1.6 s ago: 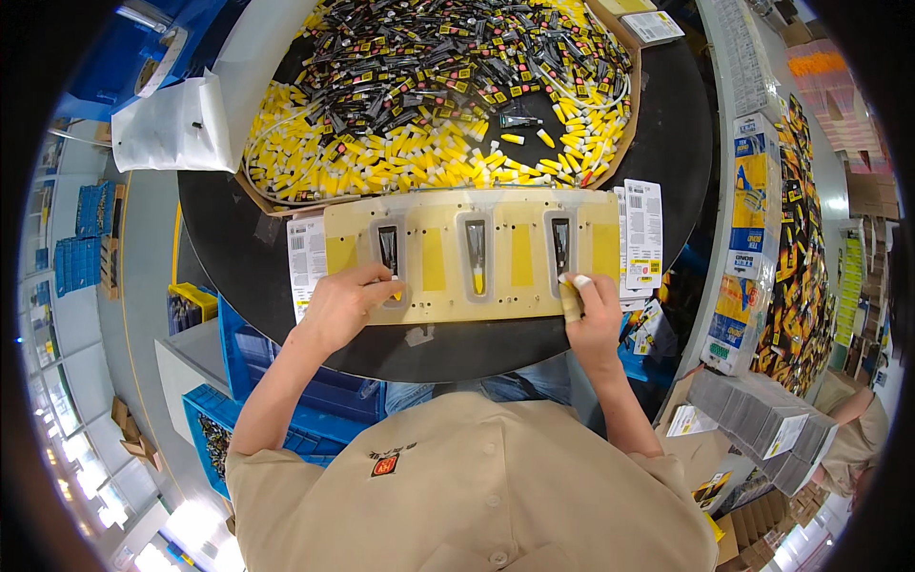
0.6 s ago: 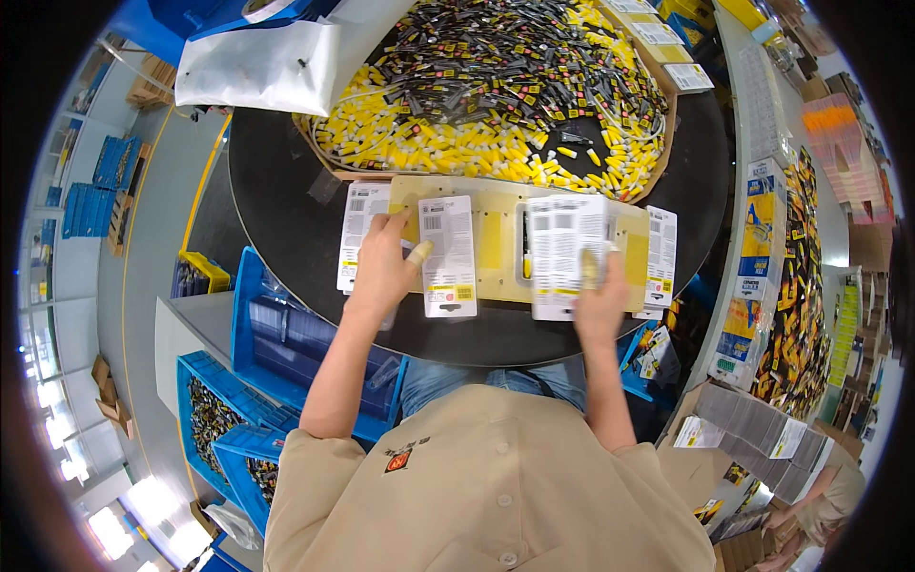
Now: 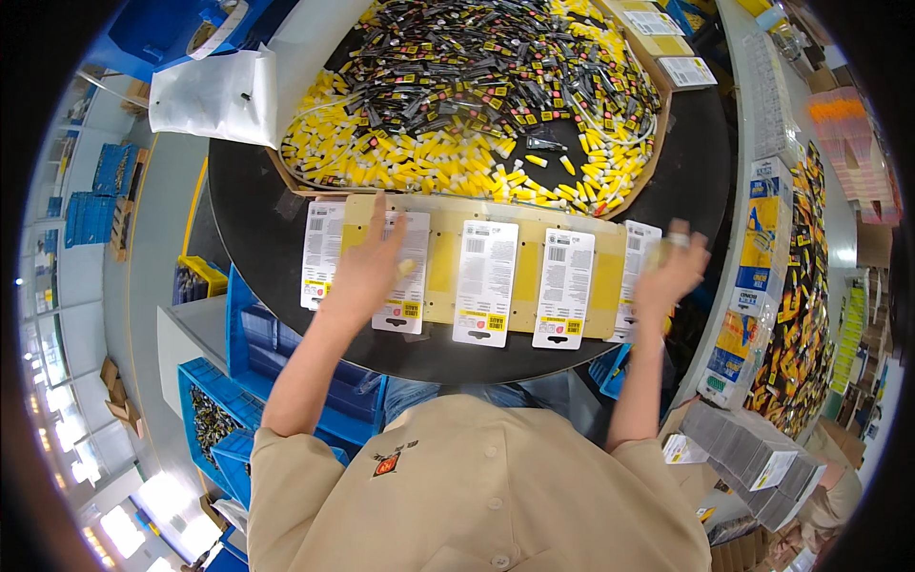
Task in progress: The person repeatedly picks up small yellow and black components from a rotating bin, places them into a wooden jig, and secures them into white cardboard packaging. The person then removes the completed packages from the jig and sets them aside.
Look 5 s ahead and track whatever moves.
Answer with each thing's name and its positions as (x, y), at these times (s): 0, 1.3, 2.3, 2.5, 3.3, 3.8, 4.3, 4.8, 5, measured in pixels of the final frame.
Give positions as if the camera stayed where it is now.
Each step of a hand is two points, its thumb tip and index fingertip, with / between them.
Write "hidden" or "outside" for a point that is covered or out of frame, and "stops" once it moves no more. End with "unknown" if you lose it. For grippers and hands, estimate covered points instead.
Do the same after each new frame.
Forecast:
stack of clear plastic blisters: hidden (395, 360) (453, 289) (563, 278) (527, 270) (478, 280) (395, 290) hidden hidden
white backing card: hidden (495, 279) (541, 255) (778, 218) hidden hidden hidden hidden hidden
white backing card: hidden (578, 257) (546, 250) (777, 217) hidden hidden hidden hidden hidden
white backing card: hidden (641, 243) (543, 252) (777, 217) hidden hidden hidden hidden hidden
black glue tube: hidden hidden hidden hidden (598, 200) (594, 227) (589, 253) stops
black glue tube: hidden hidden hidden hidden hidden (553, 129) (506, 261) stops
left hand: (411, 269)/(410, 215) (399, 328)/(402, 316) (442, 252)/(435, 202) (568, 286)/(568, 226) (541, 265)/(527, 229) (491, 271)/(467, 239) (427, 255)/(396, 226) (488, 136)/(495, 131) (496, 136)/(491, 122)
right hand: (658, 251)/(682, 236) (641, 317)/(643, 319) (538, 260)/(543, 242) (769, 260)/(758, 250) (600, 175)/(597, 159) (549, 139)/(562, 134) (516, 242)/(514, 219) (522, 180)/(525, 171) (511, 174)/(515, 165)

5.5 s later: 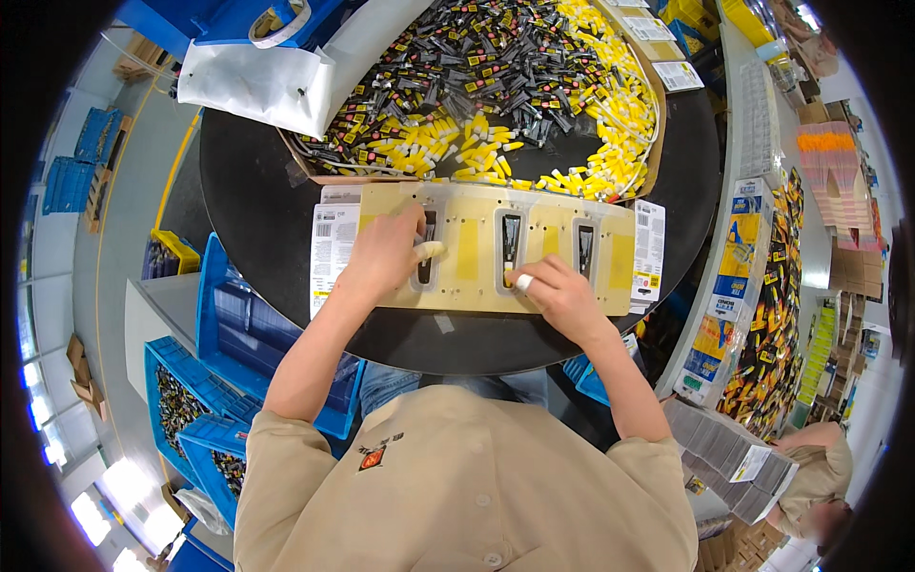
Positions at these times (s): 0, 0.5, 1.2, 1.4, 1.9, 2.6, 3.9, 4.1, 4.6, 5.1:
stack of clear plastic blisters: hidden hidden (305, 306) hidden hidden hidden (313, 292) (297, 282) (506, 340) (571, 254)
white backing card: (333, 255) (333, 255) (335, 262) (332, 259) (423, 260) (372, 245) hidden hidden hidden hidden
white backing card: hidden hidden (636, 255) (517, 264) (505, 264) (505, 264) hidden hidden hidden hidden
white backing card: (648, 250) (648, 250) (674, 245) (556, 256) (577, 268) (530, 284) hidden hidden hidden hidden
white backing card: hidden hidden hidden hidden hidden hidden (421, 251) (421, 251) (431, 222) hidden
white backing card: hidden hidden hidden hidden hidden hidden (505, 255) (505, 255) (435, 223) hidden
white backing card: hidden hidden hidden hidden hidden hidden (579, 259) (568, 261) (438, 223) hidden
yellow nozzle cap: hidden (494, 145) (425, 275) (425, 275) hidden hidden hidden hidden hidden hidden
left hand: (431, 244)/(416, 228) (490, 158)/(482, 153) (341, 254)/(299, 227) (326, 256)/(304, 238) (421, 279)/(426, 228) (439, 258)/(465, 215) (321, 258)/(322, 253) (301, 247)/(304, 236) (535, 289)/(546, 255) (575, 263)/(572, 223)
right hand: (526, 290)/(519, 276) (606, 261)/(626, 246) (662, 260)/(672, 253) (559, 249)/(568, 246) (580, 277)/(593, 240) (666, 287)/(655, 291) (584, 324)/(621, 314) (557, 317)/(562, 286) (459, 265)/(456, 246) (674, 131)/(673, 121)

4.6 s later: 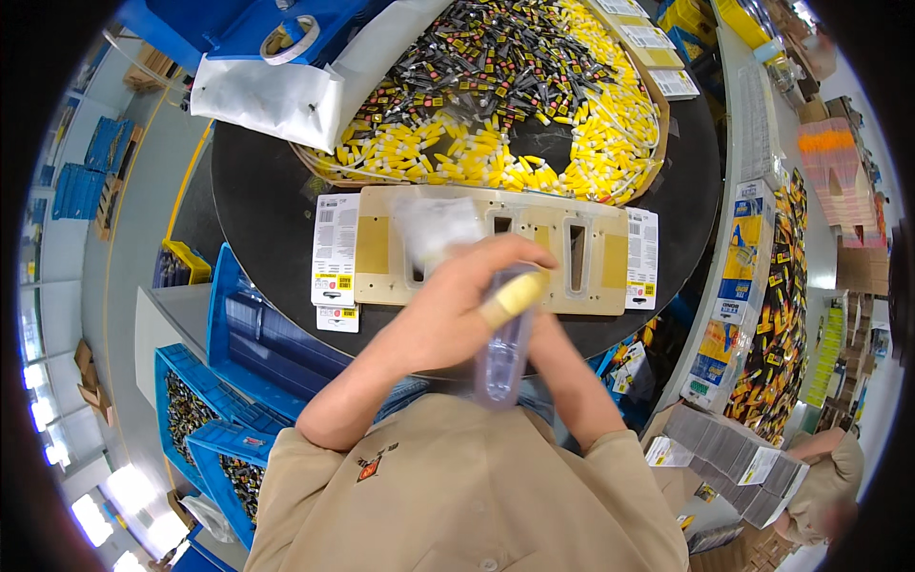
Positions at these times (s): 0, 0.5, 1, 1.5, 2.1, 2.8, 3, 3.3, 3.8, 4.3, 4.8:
stack of clear plastic blisters: (506, 340) (573, 262) (523, 266) (473, 261) (387, 259) hidden hidden hidden hidden hidden hidden
white backing card: hidden hidden hidden hidden hidden hidden hidden hidden hidden (640, 254) (512, 263)
white backing card: hidden hidden hidden hidden hidden hidden hidden (640, 254) (640, 254) (647, 245) (548, 254)
black glue tube: hidden hidden (591, 118) (575, 248) (575, 248) (575, 248) (575, 248) (575, 248) (575, 248) (575, 248) hidden
yellow nozzle cap: hidden hidden hidden hidden hidden hidden (530, 170) (502, 264) (501, 273) (501, 273) hidden
left hand: (533, 290)/(544, 258) (577, 270)/(574, 231) (537, 262)/(524, 220) (487, 252)/(465, 213) (412, 216)/(396, 191) (439, 148)/(460, 137) (409, 235)/(438, 227) (406, 244)/(429, 234) (439, 171)/(445, 169) (413, 274)/(406, 254) (325, 250)/(308, 228)
right hand: (464, 273)/(460, 255) (672, 137)/(671, 127) (593, 120)/(599, 122) (535, 158)/(529, 140) (530, 203)/(531, 194) (528, 168)/(531, 159) (526, 171)/(524, 160) (520, 266)/(506, 253) (577, 294)/(576, 282) (646, 248)/(661, 239) (555, 257)/(567, 237)

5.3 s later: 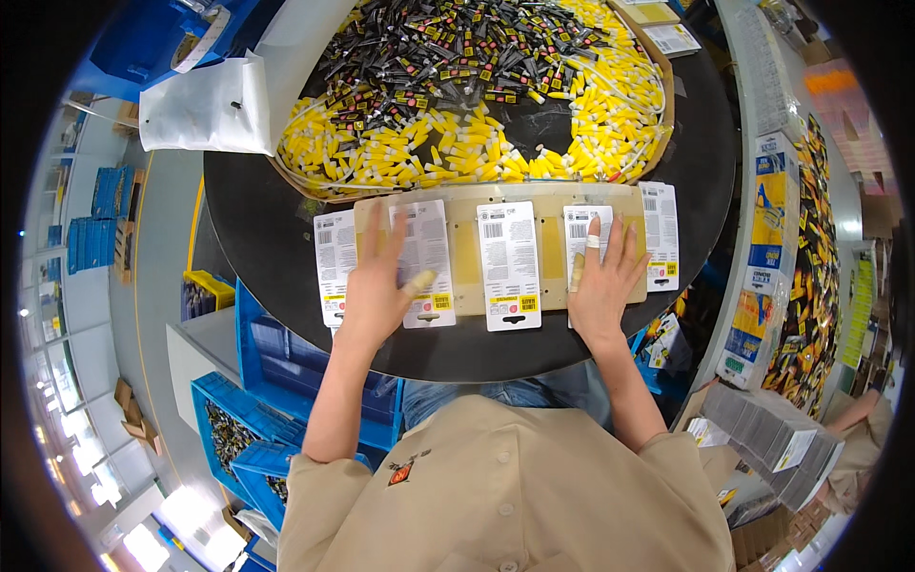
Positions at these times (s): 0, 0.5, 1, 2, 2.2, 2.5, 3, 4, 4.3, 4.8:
stack of clear plastic blisters: hidden hidden (374, 276) (336, 324) (308, 306) (381, 322) (601, 278) (503, 281) (463, 270) (402, 241)
white backing card: hidden hidden hidden (534, 264) (534, 264) (428, 282) hidden hidden hidden hidden
white backing card: hidden hidden hidden (610, 262) (579, 268) (420, 281) hidden hidden hidden hidden
black glue tube: hidden hidden hidden hidden hidden hidden hidden (566, 145) (521, 249) (521, 249)
left hand: (424, 277)/(402, 218) (471, 279)/(470, 224) (400, 224)/(393, 199) (342, 301)/(346, 287) (307, 276)/(305, 260) (365, 271)/(356, 235) (604, 278)/(612, 230) (528, 254)/(491, 219) (478, 261)/(456, 221) (426, 207)/(412, 184)
right hand: (581, 262)/(596, 222) (723, 215)/(722, 226) (563, 367)/(557, 366) (609, 318)/(650, 298) (575, 327)/(574, 297) (463, 335)/(452, 328) (762, 190)/(760, 183) (549, 140)/(553, 133) (501, 112)/(500, 100) (540, 199)/(538, 186)

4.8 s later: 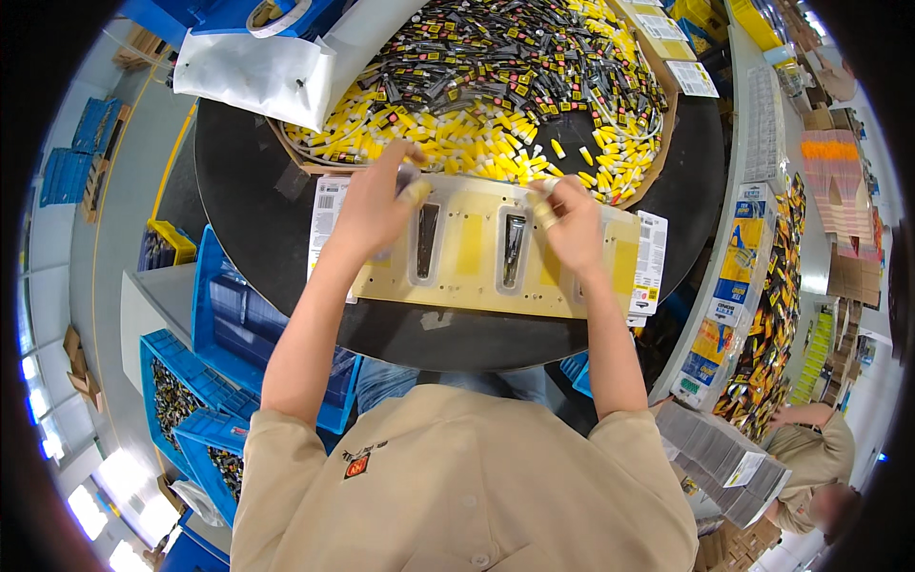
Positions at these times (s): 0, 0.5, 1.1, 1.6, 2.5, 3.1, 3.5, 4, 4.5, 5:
round black turntable with parts bin and jigs: (466, 143) (466, 143) (466, 143) (466, 143) (466, 143) (466, 143) (466, 143) (463, 139) (482, 133) (474, 130)
stack of clear plastic blisters: (396, 214) hidden hidden hidden hidden (301, 284) (272, 281) (277, 222) (286, 169) (438, 350)
white backing card: (329, 226) (329, 226) (329, 226) (329, 226) (335, 233) (343, 220) (322, 216) (415, 251) (275, 167) hidden
white backing card: hidden hidden hidden hidden (538, 268) (503, 265) (495, 264) (496, 266) (496, 266) hidden
white backing card: hidden hidden (648, 262) (648, 262) (582, 262) (582, 278) (584, 275) (574, 277) (574, 277) hidden
black glue tube: hidden (486, 90) (425, 236) (432, 233) (432, 233) (432, 233) (432, 233) hidden hidden hidden
yellow nozzle cap: hidden (534, 135) (511, 274) (509, 273) (509, 273) hidden hidden hidden hidden hidden
yellow nozzle cap: hidden hidden hidden (518, 127) (422, 263) (422, 263) (422, 263) hidden hidden hidden
left hand: (427, 185)/(417, 160) (477, 118)/(457, 92) (423, 243)/(414, 231) (502, 145)/(509, 141) (329, 244)/(303, 206) (333, 228)/(327, 233) (308, 222)/(301, 221) (408, 275)/(426, 223) (303, 144)/(311, 115) (451, 323)/(459, 307)
right hand: (535, 199)/(536, 187) (529, 133)/(538, 126) (521, 291)/(513, 279) (593, 288)/(599, 276) (590, 281)/(597, 272) (584, 288)/(598, 256) (500, 266)/(517, 221) (693, 253)/(683, 264) (534, 359)/(527, 364) (656, 283)/(665, 288)

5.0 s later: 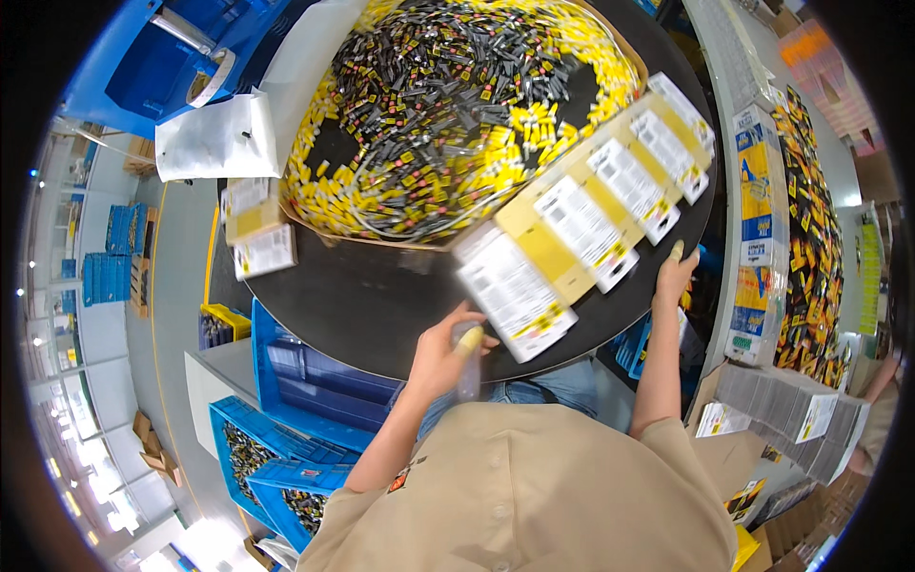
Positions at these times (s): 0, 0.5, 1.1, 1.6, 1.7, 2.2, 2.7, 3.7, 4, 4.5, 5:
stack of clear plastic blisters: (467, 360) (356, 348) (418, 320) (586, 256) (582, 254) (524, 260) (461, 270) hidden hidden hidden hidden
black glue tube: hidden hidden hidden hidden hidden (580, 181) (581, 195) (581, 223) stops
black glue tube: hidden hidden hidden hidden hidden hidden (520, 119) (506, 244) stops
black glue tube: hidden hidden hidden hidden hidden hidden hidden hidden (410, 210) (430, 266) (430, 266)
yellow nozzle cap: hidden hidden hidden hidden hidden hidden hidden hidden (498, 192) (513, 275) (513, 275)
yellow nozzle cap: hidden hidden hidden hidden hidden hidden hidden hidden hidden (554, 251) (593, 268)
left hand: (474, 333)/(480, 317) (356, 319)/(361, 311) (400, 271)/(401, 241) (596, 259)/(588, 219) (599, 256)/(583, 218) (539, 257)/(518, 221) (474, 258)/(449, 229) (478, 125)/(469, 118) (429, 207)/(411, 194) (441, 217)/(433, 207) (463, 179)/(467, 177)
right hand: (680, 246)/(693, 249) (603, 308)/(634, 286) (457, 331)/(451, 325) (695, 122)/(693, 111) (603, 94)/(604, 79) (574, 163)/(572, 145) (513, 125)/(526, 110) (483, 182)/(493, 173) (496, 188)/(500, 181) (532, 270)/(551, 252) (631, 217)/(658, 191)

